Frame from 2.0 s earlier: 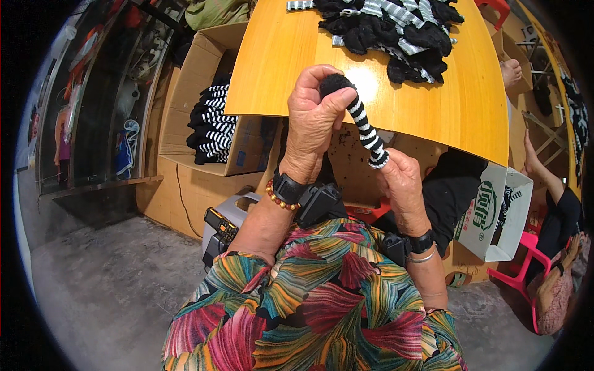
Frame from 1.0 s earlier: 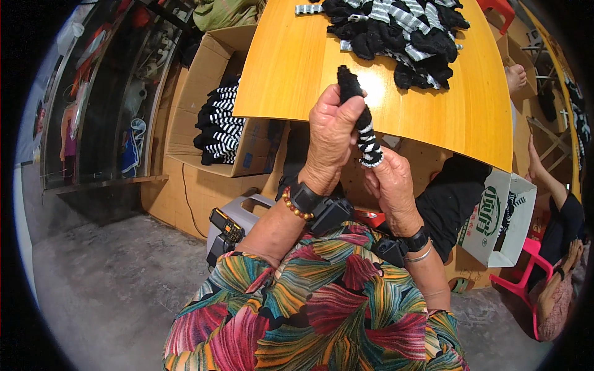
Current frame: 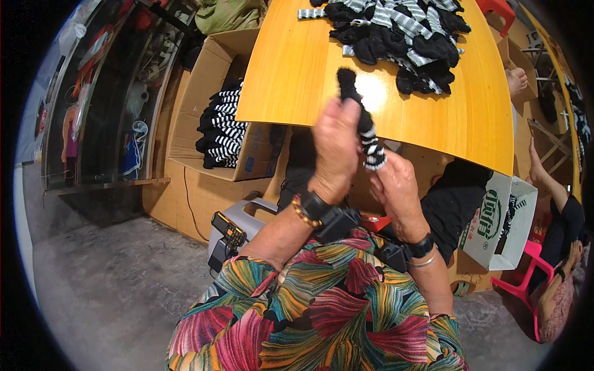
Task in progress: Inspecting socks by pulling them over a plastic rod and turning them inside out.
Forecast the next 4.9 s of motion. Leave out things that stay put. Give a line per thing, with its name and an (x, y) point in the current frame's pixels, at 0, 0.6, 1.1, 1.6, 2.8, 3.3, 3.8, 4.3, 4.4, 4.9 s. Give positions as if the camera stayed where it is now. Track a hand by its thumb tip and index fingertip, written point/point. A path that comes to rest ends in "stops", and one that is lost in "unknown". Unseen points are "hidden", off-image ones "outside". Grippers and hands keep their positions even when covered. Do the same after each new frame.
black and white striped sock: (365, 122) (375, 133) (387, 119) (370, 128) (368, 125) (367, 128) (364, 128) (380, 123) (383, 124) (389, 125)
left hand: (354, 102)/(361, 102) (345, 83)/(359, 84) (373, 78)/(381, 93) (350, 94)/(365, 106) (332, 69)/(351, 79) (342, 76)/(356, 88) (338, 78)/(353, 91) (366, 99)/(370, 100) (370, 109)/(371, 116) (358, 111)/(360, 108)
right hand: (374, 161)/(366, 172) (396, 167)/(396, 174) (387, 155)/(378, 167) (382, 163)/(374, 174) (386, 162)/(383, 171) (381, 161)/(375, 174) (380, 159)/(373, 173) (392, 158)/(382, 173) (398, 159)/(387, 174) (399, 162)/(388, 177)

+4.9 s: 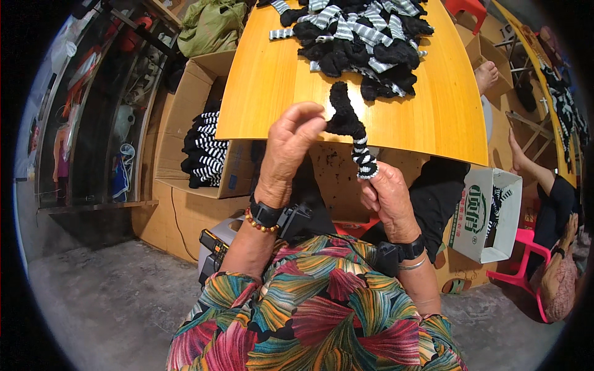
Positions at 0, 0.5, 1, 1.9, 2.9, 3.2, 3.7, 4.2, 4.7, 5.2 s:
black and white striped sock: (356, 131) (347, 135) (339, 139) (346, 140) (326, 122) (343, 135) (307, 127) (327, 146) (371, 178) (376, 159)
thin black plastic rod: hidden hidden hidden hidden hidden hidden (358, 167) (427, 110) (369, 109) (406, 94)
left hand: (325, 120)/(327, 118) (324, 83)/(338, 94) (308, 93)/(325, 104) (320, 126)/(323, 141) (309, 103)/(317, 103) (338, 120)/(341, 123) (292, 96)/(305, 100) (326, 123)/(337, 125) (385, 157)/(388, 158) (383, 164)/(382, 165)
right hand: (370, 165)/(361, 181) (364, 167)/(358, 181) (358, 169)/(353, 183) (367, 169)/(359, 181) (364, 171)/(360, 182) (360, 165)/(356, 175) (365, 175)/(367, 184) (423, 151)/(423, 159) (383, 141)/(382, 144) (399, 122)/(394, 123)

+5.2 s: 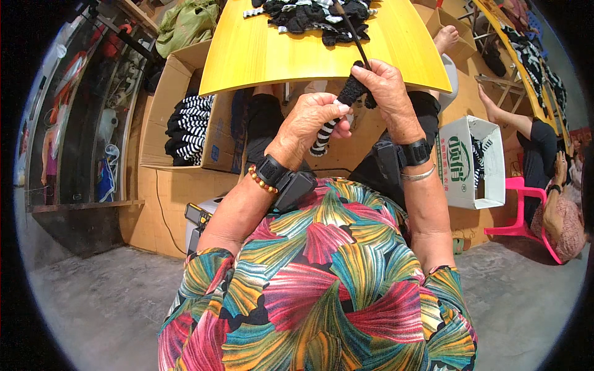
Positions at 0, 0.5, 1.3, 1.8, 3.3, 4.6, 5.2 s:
black and white striped sock: (340, 106) (360, 96) (312, 130) (170, 116) hidden hidden hidden
thin black plastic rod: (357, 43) (394, 41) (308, 49) (328, 62) (431, 110) (437, 108) (435, 117)
left hand: (346, 107)/(347, 110) (330, 127)/(331, 130) (319, 118)/(324, 110) (173, 114)/(179, 116) (207, 150)/(207, 147) (223, 40)/(225, 37) outside
right hand: (355, 68)/(352, 72) (387, 62)/(382, 63) (324, 76)/(327, 84) (343, 88)/(346, 95) (424, 125)/(422, 131) (427, 126)/(426, 132) (426, 137)/(424, 142)

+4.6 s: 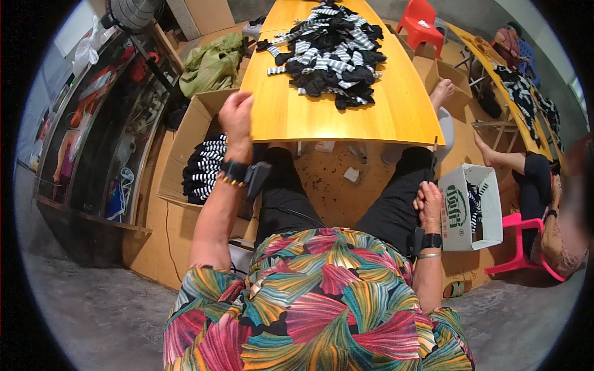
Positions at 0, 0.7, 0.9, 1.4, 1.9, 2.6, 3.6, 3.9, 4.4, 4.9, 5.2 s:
thin black plastic rod: (432, 165) (431, 174) (431, 175) (431, 174) (414, 113) (419, 115) (382, 135) (383, 138) (404, 121) (384, 109) (386, 108)
black and white striped sock: hidden hidden (304, 61) (295, 44) (360, 121) (365, 135) (334, 137) (332, 141) (334, 129) (357, 139) (356, 135)
left hand: (249, 99)/(250, 95) (300, 52)/(301, 50) (303, 56)/(302, 55) (296, 41)/(294, 39) (363, 117)/(367, 113) (338, 136)/(338, 136) (305, 111)/(305, 105) (304, 110)/(302, 108) (334, 126)/(333, 104) (345, 128)/(344, 114) (362, 155)/(364, 138)
right hand: (424, 182)/(423, 188) (422, 192)/(421, 197) (423, 195)/(421, 198) (423, 194)/(423, 198) (400, 135)/(393, 131) (402, 134)/(398, 137) (370, 158)/(368, 163) (371, 160)/(370, 165) (384, 150)/(383, 142) (372, 133)/(365, 130) (376, 128)/(370, 128)

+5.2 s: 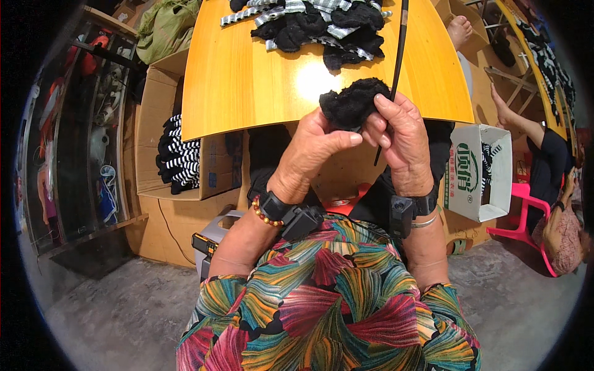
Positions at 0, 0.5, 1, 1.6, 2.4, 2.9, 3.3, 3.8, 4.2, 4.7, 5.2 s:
thin black plastic rod: (398, 67) (378, 62) (377, 91) (376, 85) (349, 90) (337, 88) (336, 89) (345, 86) (313, 88) (310, 89) (308, 88)
black and white striped sock: (351, 106) (345, 113) (299, 97) (306, 98) (296, 97) (294, 96) (289, 93) (298, 88) (300, 95) (307, 92) (302, 96)
left hand: (359, 136)/(362, 107) (349, 136)/(352, 124) (286, 98)/(287, 91) (309, 120)/(315, 119) (315, 116)/(317, 113) (318, 118)/(321, 116) (319, 119)/(321, 118) (322, 118)/(318, 112) (320, 134)/(318, 123) (320, 128)/(324, 120) (312, 123)/(314, 120)
right hand: (381, 97)/(371, 96) (359, 83)/(353, 82) (367, 123)/(361, 117) (359, 117)/(356, 115) (343, 127)/(334, 128) (339, 130)/(336, 126) (340, 129)/(335, 125) (342, 122)/(334, 125) (327, 125)/(323, 129) (325, 124)/(326, 126) (331, 117)/(333, 117)

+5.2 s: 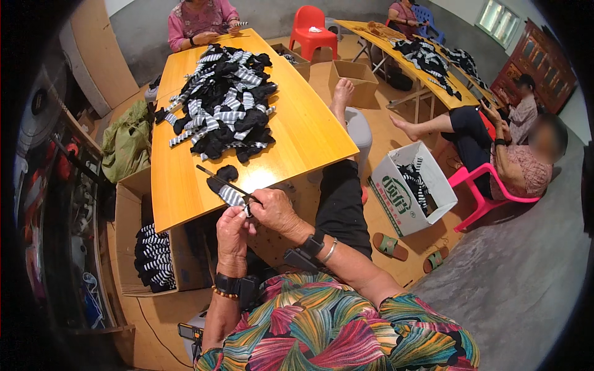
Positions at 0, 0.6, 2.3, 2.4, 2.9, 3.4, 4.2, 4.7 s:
thin black plastic rod: (232, 186) (232, 181) (230, 199) (236, 188) (249, 173) (250, 185) (245, 184) (250, 184)
black and white striped sock: (229, 193) (233, 192) (258, 192) (259, 190) (255, 195) (255, 209) (255, 219) (239, 211)
left hand: (241, 211)/(242, 208) (247, 208)/(248, 207) (249, 215)/(254, 205) (252, 207)/(256, 200) (256, 209)/(261, 204) (250, 216)/(252, 214) (249, 215)/(253, 211) (242, 214)/(239, 208)
right hand: (254, 203)/(257, 203) (256, 198)/(256, 197) (252, 218)/(250, 215) (258, 213)/(252, 207) (266, 194)/(268, 194) (264, 210)/(259, 213) (262, 211)/(263, 214) (254, 207)/(252, 211)

